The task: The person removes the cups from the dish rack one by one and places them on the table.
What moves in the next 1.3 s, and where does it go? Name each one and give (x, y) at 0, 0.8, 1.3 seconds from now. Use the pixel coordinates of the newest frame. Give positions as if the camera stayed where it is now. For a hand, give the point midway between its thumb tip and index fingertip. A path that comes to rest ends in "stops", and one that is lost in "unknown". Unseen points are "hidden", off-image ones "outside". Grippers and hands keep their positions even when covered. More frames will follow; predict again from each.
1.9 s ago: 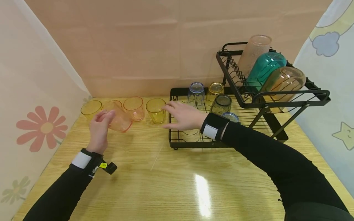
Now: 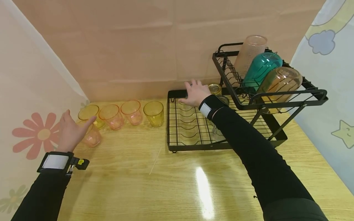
left hand: (79, 115) (132, 87) (161, 94)

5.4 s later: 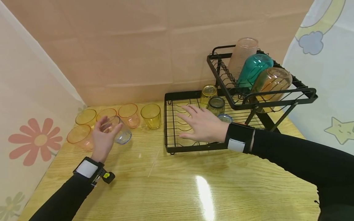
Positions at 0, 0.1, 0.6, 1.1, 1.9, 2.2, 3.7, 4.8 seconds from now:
clear blue plastic cup: (118, 130) (117, 131) (111, 135) (108, 136) (101, 140) stops
clear blue plastic cup: (225, 119) (225, 119) (225, 119) (225, 119) (214, 133) (215, 133) (180, 121) (171, 111)
left hand: (114, 121) (113, 122) (107, 127) (107, 128) (103, 121) (98, 115) (145, 102) (164, 101)
right hand: (180, 125) (184, 125) (198, 123) (209, 122) (215, 123) (216, 122) (185, 108) (179, 98)

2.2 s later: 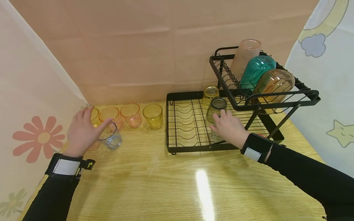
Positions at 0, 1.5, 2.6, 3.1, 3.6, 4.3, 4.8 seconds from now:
clear blue plastic cup: (217, 133) (185, 120) (177, 111) (170, 119) (150, 129) (139, 134) (137, 136)
left hand: (101, 113) (148, 101) (167, 100) (158, 106) (142, 118) (139, 127) (137, 127)
right hand: (218, 123) (187, 108) (181, 98) (172, 110) (179, 129) (187, 125) (194, 110)

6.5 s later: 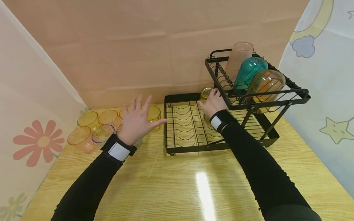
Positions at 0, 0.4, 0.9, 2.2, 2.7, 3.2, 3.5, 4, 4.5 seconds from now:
smoky gray plastic cup: (213, 111) (212, 112) (213, 109) (188, 100) (192, 101) (186, 104) (179, 109) (158, 120) (148, 130)
left hand: (159, 108) (170, 110) (177, 113) (176, 95) (176, 94) (174, 96) (170, 101) (156, 111) (153, 124)
right hand: (211, 94) (213, 99) (214, 96) (194, 87) (196, 91) (190, 95) (183, 102) (176, 126) (181, 128)

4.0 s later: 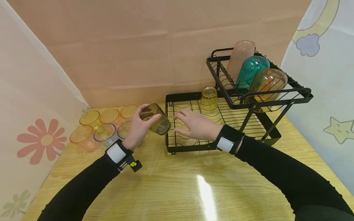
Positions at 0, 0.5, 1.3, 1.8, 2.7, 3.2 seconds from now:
smoky gray plastic cup: (157, 119) (148, 129) (152, 132) (154, 135) stops
left hand: (156, 110) (154, 123) (157, 128) (156, 127) (162, 111) (179, 101)
right hand: (177, 125) (182, 127) (185, 117) (186, 108) unknown

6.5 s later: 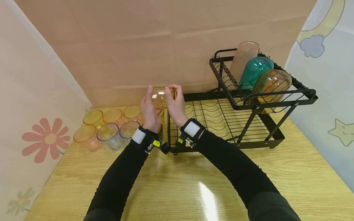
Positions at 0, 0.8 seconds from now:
yellow plastic cup: (163, 97) (143, 121)
left hand: (152, 89) (136, 110)
right hand: (169, 87) (160, 111)

